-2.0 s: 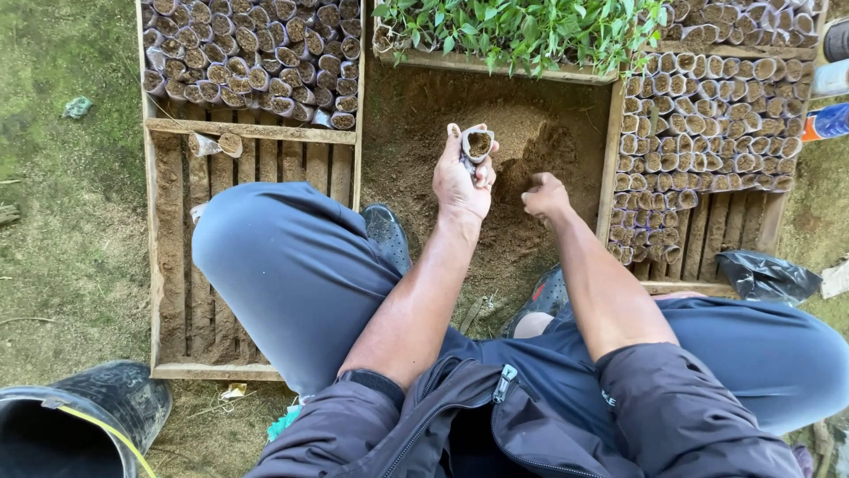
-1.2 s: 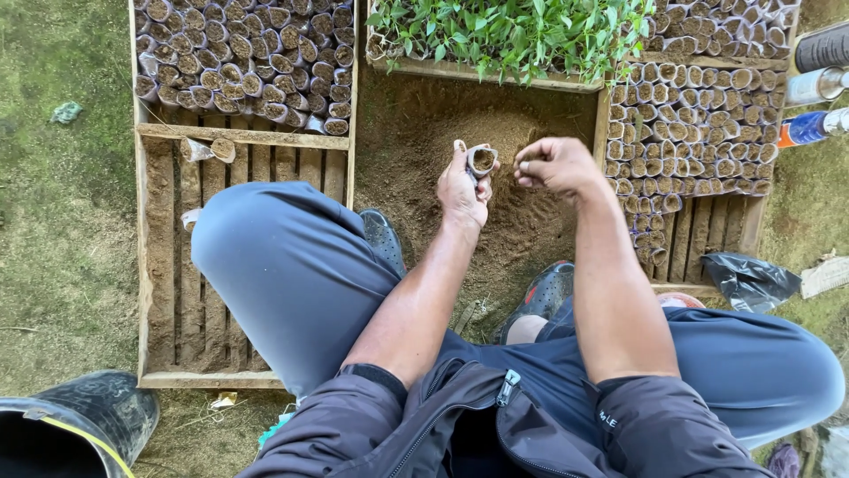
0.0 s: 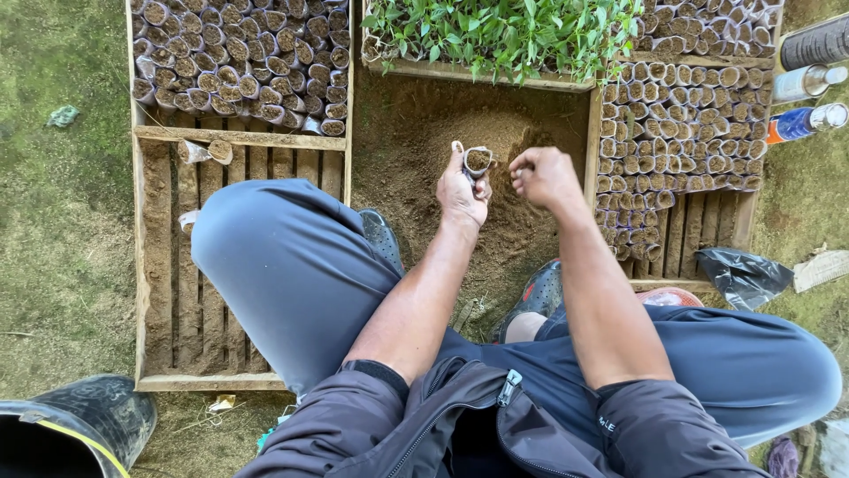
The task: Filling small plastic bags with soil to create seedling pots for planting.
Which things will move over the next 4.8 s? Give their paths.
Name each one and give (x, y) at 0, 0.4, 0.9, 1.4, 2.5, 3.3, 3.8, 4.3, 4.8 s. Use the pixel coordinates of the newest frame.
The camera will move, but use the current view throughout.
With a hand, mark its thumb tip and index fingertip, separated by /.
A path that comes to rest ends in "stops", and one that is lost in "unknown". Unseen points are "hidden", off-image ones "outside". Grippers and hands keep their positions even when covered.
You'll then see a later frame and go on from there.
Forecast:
small clear plastic seedling bag: (478, 161) (473, 157) (473, 154) (477, 148) (472, 148) (460, 154) (470, 160) (481, 166) (481, 162)
left hand: (449, 147)/(475, 156) (444, 142)/(472, 150) (450, 140)/(475, 145) (447, 128)/(476, 135) (445, 133)/(470, 138) (428, 136)/(456, 141) (441, 145)/(463, 153) (459, 146)/(479, 161) (455, 141)/(476, 155)
right hand: (522, 173)/(511, 173) (528, 138)/(500, 141) (511, 154)/(471, 160) (493, 152)/(490, 160) (482, 154)/(479, 145) (480, 188)/(494, 185) (508, 172)/(506, 166) (496, 169)/(483, 160) (519, 160)/(490, 157)

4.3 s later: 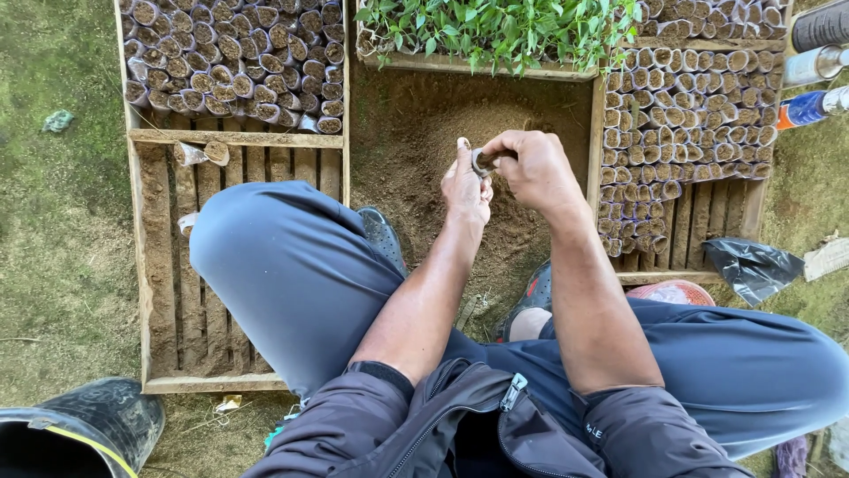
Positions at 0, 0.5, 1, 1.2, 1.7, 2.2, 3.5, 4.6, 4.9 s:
small clear plastic seedling bag: (482, 162) (481, 158) (479, 156) (478, 156) (479, 156) (477, 153) (467, 150) (485, 157) (488, 152)
left hand: (459, 141)/(479, 156) (455, 137)/(476, 151) (454, 137)/(475, 151) (453, 135)/(477, 149) (457, 136)/(477, 147) (451, 138)/(469, 146) (444, 130)/(466, 140) (470, 132)/(476, 149) (466, 133)/(480, 153)
right hand: (497, 166)/(483, 157) (520, 156)/(491, 154) (515, 152)/(483, 153) (519, 152)/(481, 154) (523, 149)/(481, 154) (514, 168)/(500, 160) (472, 158)/(474, 148) (482, 170)/(486, 143) (481, 164)/(493, 139)

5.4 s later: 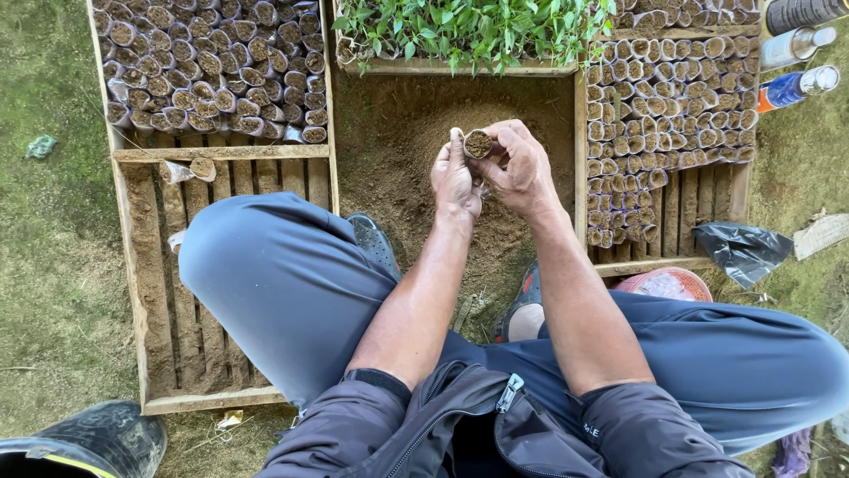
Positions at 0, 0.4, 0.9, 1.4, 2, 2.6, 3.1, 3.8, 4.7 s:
small clear plastic seedling bag: (478, 145) (479, 143) (484, 148) (497, 153) (561, 153) (679, 195) (674, 193) (673, 196) (663, 195)
left hand: (454, 127)/(465, 144) (452, 130)/(466, 146) (459, 129)/(466, 144) (461, 134)/(471, 142) (464, 147)/(476, 159) (477, 152)/(487, 163) (481, 153)/(489, 163) (473, 154)/(484, 166) (463, 155)/(476, 167)
right hand: (467, 160)/(480, 137) (473, 152)/(480, 133) (478, 157)/(484, 132) (476, 164)/(485, 134) (534, 159)/(545, 144) (661, 195)/(666, 196) (666, 196)/(660, 200) (661, 200)/(662, 198) (673, 207)/(666, 206)

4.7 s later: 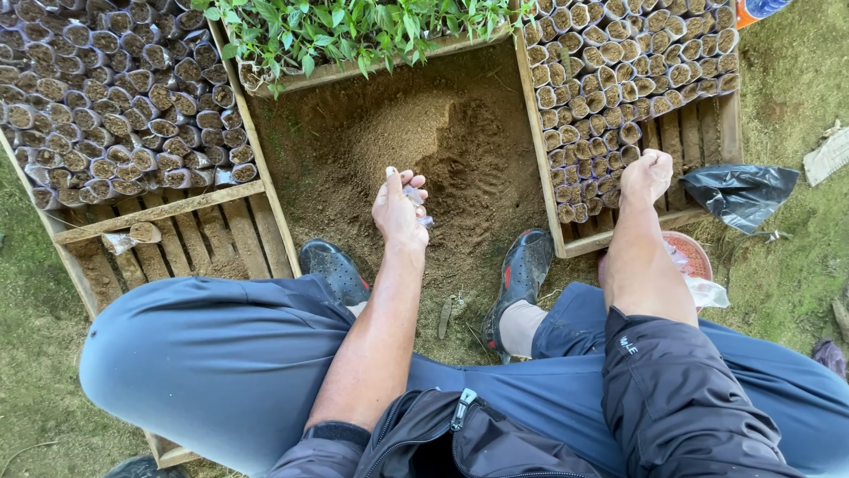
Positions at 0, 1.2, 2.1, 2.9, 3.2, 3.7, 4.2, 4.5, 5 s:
small clear plastic seedling bag: hidden (414, 189) (396, 175) (377, 183) (389, 177) (417, 175) stops
bunch of empty plastic bags: (417, 204) (422, 201) (414, 217) (397, 223) (407, 218) (430, 218) stops
left hand: (385, 169)/(405, 175) (374, 157)/(411, 161) (385, 172)/(385, 174) (367, 184)/(366, 182) (377, 176)/(376, 174) (404, 175)/(406, 170) (404, 177)/(404, 174) stops
right hand: (652, 154)/(645, 154) (421, 190)/(426, 190) (449, 165)/(445, 158) (435, 165)/(430, 155) (449, 157)/(451, 152) (617, 145)/(616, 137) (638, 156)/(633, 151) (639, 155)/(637, 148) (652, 136)/(647, 121)

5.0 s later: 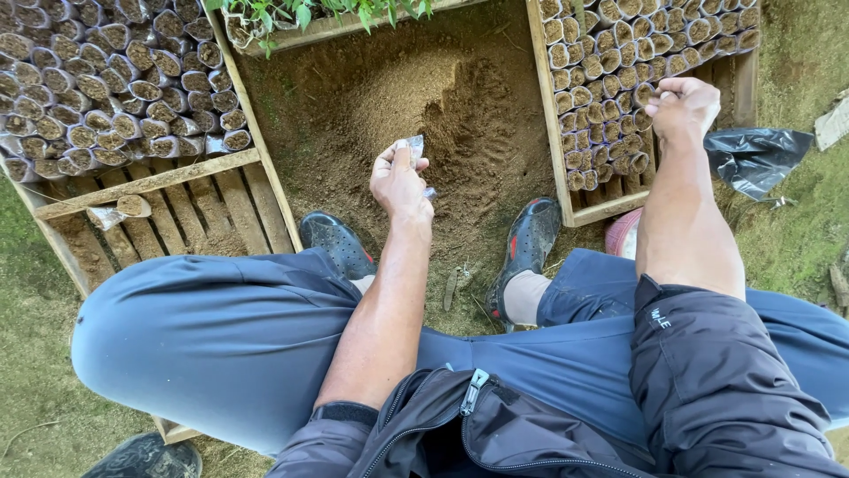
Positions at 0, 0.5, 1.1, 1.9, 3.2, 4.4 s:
small clear plastic seedling bag: (414, 147) (413, 143) (419, 135) (411, 116) (403, 161) (391, 132)
left hand: (401, 146)/(401, 143) (400, 140)/(401, 136) (400, 132)/(404, 123) (397, 127)/(406, 129) (388, 160)/(398, 164) (359, 134)/(400, 140)
right hand: (663, 99)/(659, 83) (606, 102)/(604, 85) (440, 105)/(430, 106) (412, 121)/(421, 122) (413, 167)/(415, 166) (390, 159)/(387, 146)

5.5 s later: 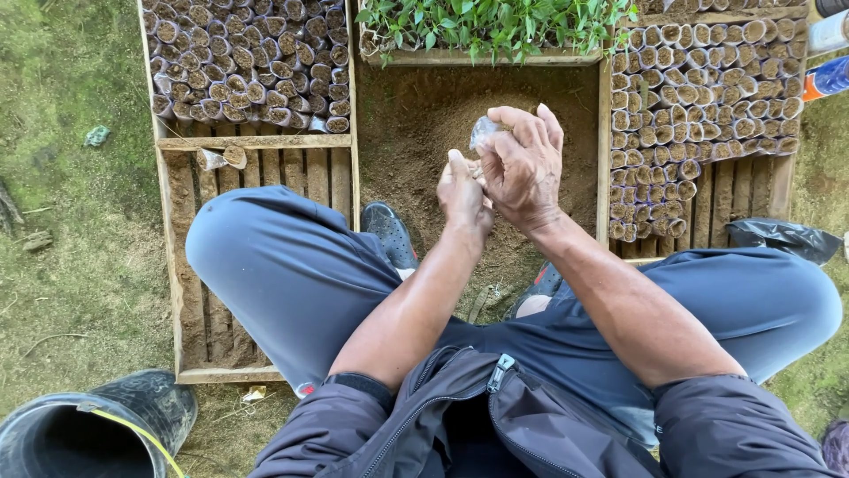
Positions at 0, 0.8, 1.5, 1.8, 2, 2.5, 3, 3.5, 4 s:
small clear plastic seedling bag: (484, 134) (489, 139) (477, 146) (477, 143) (472, 148) (455, 151) (469, 160) (479, 165) (486, 165)
left hand: (444, 151)/(470, 166) (476, 144)/(486, 138) (466, 138)/(474, 148) (466, 135)/(476, 144) (464, 135)/(469, 143) (439, 143)/(449, 148) (454, 151)/(465, 156) (466, 156)/(476, 164) (476, 159)/(485, 166)
right hand: (479, 140)/(491, 148) (491, 139)/(491, 154) (482, 158)/(487, 159) (479, 159)/(478, 158) (481, 145)/(478, 148) (521, 186)/(530, 167) (505, 178)/(505, 166) (519, 156)/(514, 148) (502, 161)/(491, 156)

